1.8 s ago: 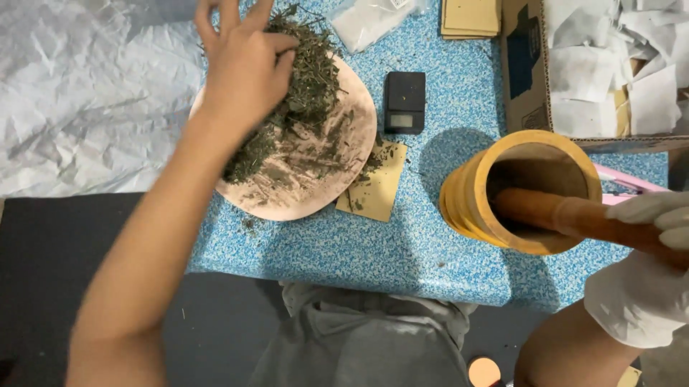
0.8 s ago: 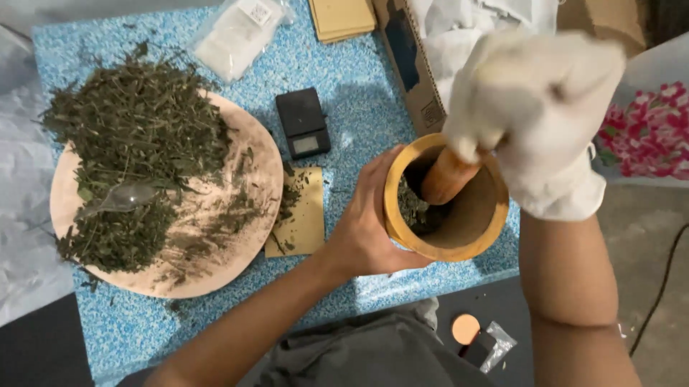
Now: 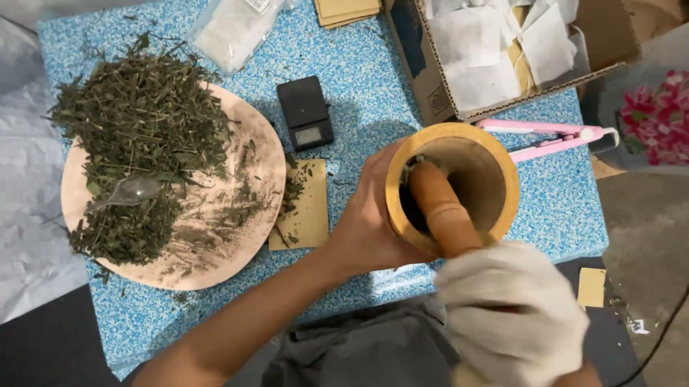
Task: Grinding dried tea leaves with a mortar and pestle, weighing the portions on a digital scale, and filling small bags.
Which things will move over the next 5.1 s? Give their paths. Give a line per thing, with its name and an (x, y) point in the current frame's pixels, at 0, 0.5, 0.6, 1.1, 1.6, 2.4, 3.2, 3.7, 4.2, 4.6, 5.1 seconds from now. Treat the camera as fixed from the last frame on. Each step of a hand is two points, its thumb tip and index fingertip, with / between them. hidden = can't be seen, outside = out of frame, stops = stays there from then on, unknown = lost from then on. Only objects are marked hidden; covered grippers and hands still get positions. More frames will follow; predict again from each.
wooden mortar: (452, 189) (450, 191) (450, 191) (451, 192) (453, 186) (456, 184) (454, 185) (451, 183) (447, 183) (454, 185) (467, 150)
wooden pestle: (454, 231) (441, 157) (458, 148) (536, 188) (450, 235) (527, 205) (534, 157) (473, 230) (455, 126) (514, 204) (371, 236)
left hand: (443, 255)/(406, 146) (451, 248)/(422, 148) (461, 243)/(450, 145) (460, 248)/(425, 154) (451, 254)/(416, 152) (443, 248)/(409, 151) (458, 241)/(429, 151) (461, 245)/(436, 148) (453, 242)/(421, 152) (446, 243)/(411, 146) (413, 199)/(436, 158)
right hand: (435, 315)/(465, 331) (397, 79)/(406, 103) (454, 31)/(455, 80) (650, 180)/(658, 183) (407, 330)/(421, 322) (643, 218)/(626, 206) (610, 98)/(615, 96) (478, 360)/(530, 338) (413, 107)/(422, 101) outside/(640, 233) (310, 246)/(387, 255)

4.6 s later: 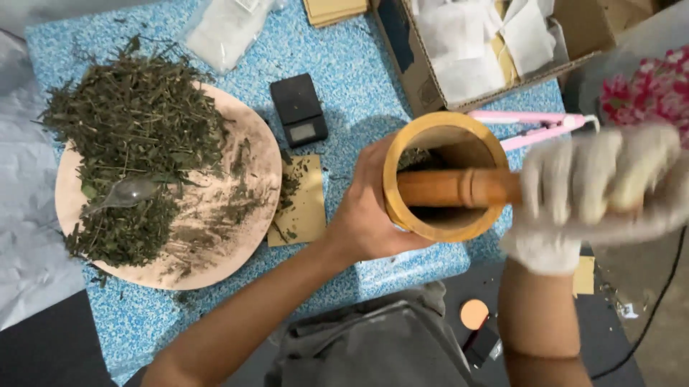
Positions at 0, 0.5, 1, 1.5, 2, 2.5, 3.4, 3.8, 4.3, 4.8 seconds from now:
wooden mortar: (446, 177) (459, 148) (448, 182) (452, 184) (452, 180) (454, 185) (379, 182) (378, 181) (391, 149) (377, 176)
wooden pestle: (504, 188) (371, 222) (419, 229) (464, 236) (447, 141) (495, 222) (376, 153) (423, 174) (420, 160) (416, 144)
left hand: (441, 232)/(403, 139) (407, 190)/(428, 152) (449, 243)/(410, 143) (452, 244)/(408, 136) (450, 243)/(410, 138) (452, 242)/(419, 140) (407, 227)/(331, 149) (405, 225)/(326, 153) (396, 224)/(363, 183) (402, 224)/(323, 152)
right hand: (687, 167)/(620, 209) (314, 233)/(387, 240) unknown

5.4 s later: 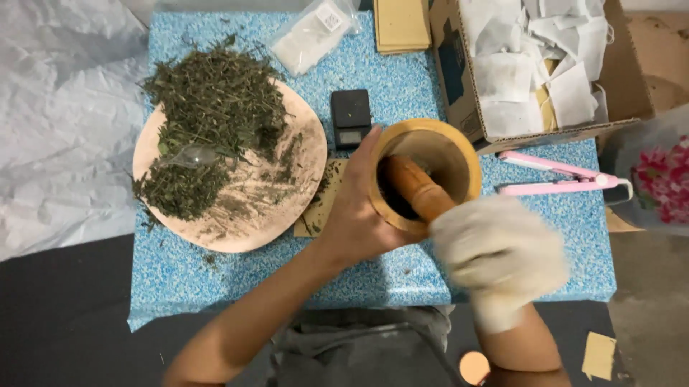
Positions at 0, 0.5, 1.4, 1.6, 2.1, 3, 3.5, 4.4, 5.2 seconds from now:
wooden mortar: (424, 177) (409, 175) (408, 173) (408, 175) (403, 173) (409, 178) (404, 190) (406, 178) (414, 177)
wooden pestle: (436, 206) (415, 186) (423, 156) (431, 176) (420, 158) (411, 188) (367, 157) (382, 206) (462, 190)
left hand: (429, 235)/(373, 133) (429, 229)/(383, 146) (417, 225)/(368, 144) (416, 225)/(372, 144) (417, 227)/(374, 140) (418, 230)/(380, 139) (425, 231)/(390, 148) (398, 216)/(368, 141) (425, 227)/(380, 143)
right hand: (499, 276)/(481, 282) (449, 165)/(436, 201) (453, 144)/(445, 119) (439, 181)/(476, 178) (438, 193)/(449, 158) (454, 227)/(462, 217) (304, 58)/(329, 111) (325, 283)/(367, 283) (572, 199)/(525, 219)

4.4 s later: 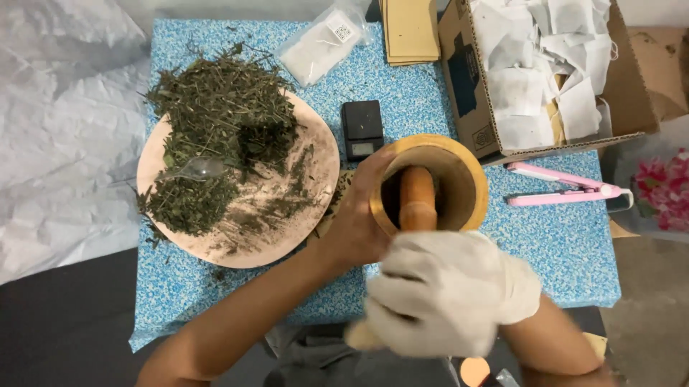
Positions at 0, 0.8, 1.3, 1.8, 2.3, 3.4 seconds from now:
wooden mortar: (428, 191) (437, 191) (453, 171) (436, 191) stops
wooden pestle: (418, 224) (486, 203) (482, 182) (477, 157) (476, 216) (495, 204)
left hand: (420, 229)/(390, 154) (446, 239)/(406, 157) (396, 198)/(415, 159) (436, 252)/(403, 148) (436, 245)/(402, 150) (444, 244)/(398, 150)
right hand: (363, 305)/(404, 303) (604, 215)/(549, 232) (296, 220)/(359, 225) (559, 51)/(527, 104) (597, 320)/(559, 312) (645, 228)/(581, 228)

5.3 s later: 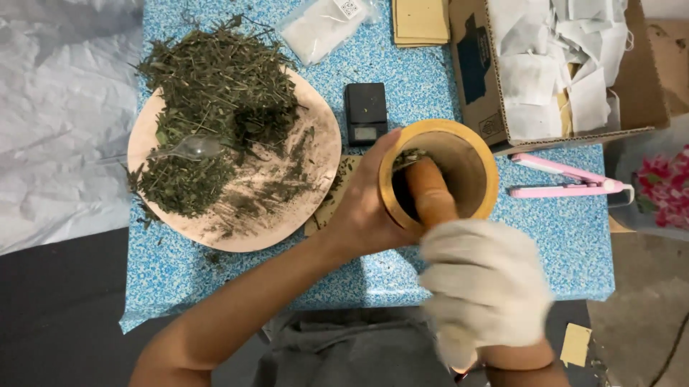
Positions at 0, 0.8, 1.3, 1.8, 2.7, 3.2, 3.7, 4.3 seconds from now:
wooden mortar: (438, 180) (442, 179) (440, 182) (443, 184) (456, 163) (446, 181) (445, 178) (450, 181)
wooden pestle: (439, 215) (502, 159) (442, 216) (443, 139) (466, 143) (479, 146) (437, 205) (484, 139)
left hand: (433, 233)/(395, 133) (447, 230)/(406, 133) (431, 238)/(398, 138) (439, 239)/(404, 136) (422, 227)/(406, 133) (444, 236)/(409, 130) (438, 236)/(405, 128) (445, 237)/(411, 126)
right hand: (433, 294)/(443, 278) (650, 116)/(592, 155) (448, 324)/(473, 311) (431, 54)/(444, 81) (265, 216)/(310, 225) (537, 42)/(501, 92) (425, 283)/(444, 292) (541, 29)/(534, 82)

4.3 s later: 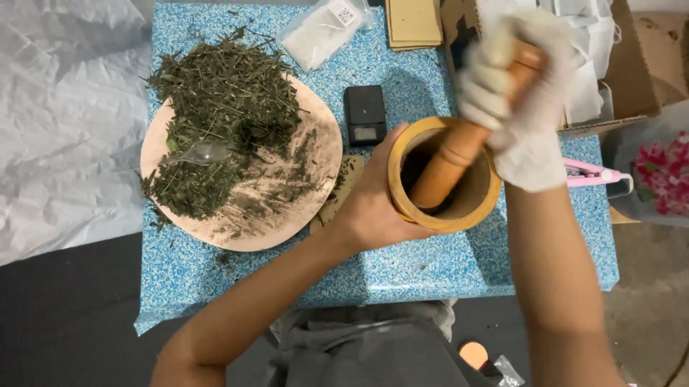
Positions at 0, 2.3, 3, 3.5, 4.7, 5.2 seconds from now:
wooden mortar: (445, 175) (446, 184) (446, 177) (449, 179) (456, 194) (458, 217)
wooden pestle: (472, 131) (451, 135) (457, 208) (452, 129) (484, 227) (506, 263)
left hand: (443, 230)/(405, 125) (449, 232)/(417, 129) (442, 238)/(403, 130) (450, 229)/(416, 131) (454, 245)/(432, 146) (448, 253)/(432, 176)
right hand: (515, 27)/(515, 76) (443, 47)/(446, 74) (485, 271)/(458, 262) (429, 48)/(432, 74) (532, 322)/(542, 288) (556, 336)/(571, 331)

